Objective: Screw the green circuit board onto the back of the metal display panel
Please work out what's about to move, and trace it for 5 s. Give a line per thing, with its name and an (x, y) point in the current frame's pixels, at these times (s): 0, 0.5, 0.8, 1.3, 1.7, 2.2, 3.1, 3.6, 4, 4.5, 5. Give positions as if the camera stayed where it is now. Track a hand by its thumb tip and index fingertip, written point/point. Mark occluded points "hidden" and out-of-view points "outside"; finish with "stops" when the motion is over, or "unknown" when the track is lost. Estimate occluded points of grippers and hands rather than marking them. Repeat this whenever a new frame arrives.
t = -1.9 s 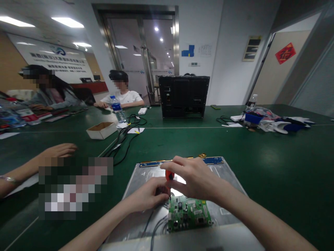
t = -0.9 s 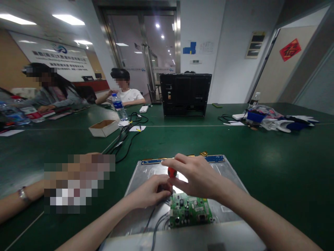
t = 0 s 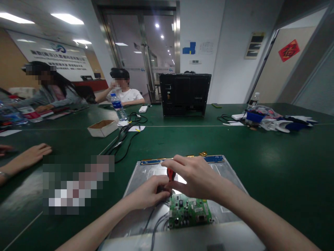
right hand: (168, 183)/(162, 169) (165, 178)/(164, 170) (170, 179)/(164, 170) (170, 180)/(163, 170) (168, 178)/(168, 171) (167, 177)/(168, 171) (169, 176)/(167, 172) (170, 178)/(168, 174) (170, 180)/(167, 176) (169, 180)/(167, 174) (168, 181)/(167, 173)

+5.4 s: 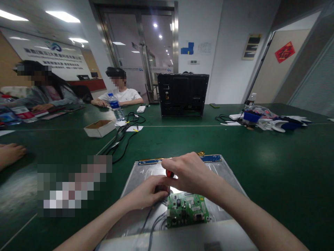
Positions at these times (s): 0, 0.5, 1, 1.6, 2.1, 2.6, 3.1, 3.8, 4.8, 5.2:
right hand: (163, 178)/(166, 173) (166, 177)/(163, 171) (165, 180)/(162, 174) (162, 171)/(167, 168) (165, 176)/(166, 172) (167, 179)/(163, 171) (170, 175)/(168, 169) (163, 176)/(168, 170) (165, 175)/(166, 171) (161, 177)/(167, 172)

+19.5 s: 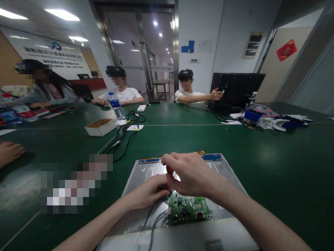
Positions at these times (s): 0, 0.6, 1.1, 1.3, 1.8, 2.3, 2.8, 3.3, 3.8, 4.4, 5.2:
orange-handled screwdriver: (170, 172) (170, 172) (170, 172) (173, 167) (186, 156) (216, 158) (217, 162) (209, 166) (190, 168) (195, 181) (183, 204)
left hand: (168, 193)/(170, 193) (167, 193)/(170, 195) (168, 194)/(170, 194) (167, 195)/(170, 194) (167, 191)/(168, 189) (169, 184)/(169, 184) (162, 184)/(163, 188) (163, 228)/(169, 233) (165, 225)/(171, 229) (167, 221)/(170, 230) (164, 225)/(168, 228)
right hand: (171, 172)/(166, 168) (166, 174)/(166, 167) (168, 171)/(166, 166) (170, 168)/(169, 163) (182, 160)/(186, 152) (214, 158)/(217, 156) (216, 163)/(217, 160) (209, 167)/(211, 163) (189, 173)/(193, 166) (192, 173)/(197, 170) (174, 214)/(178, 202)

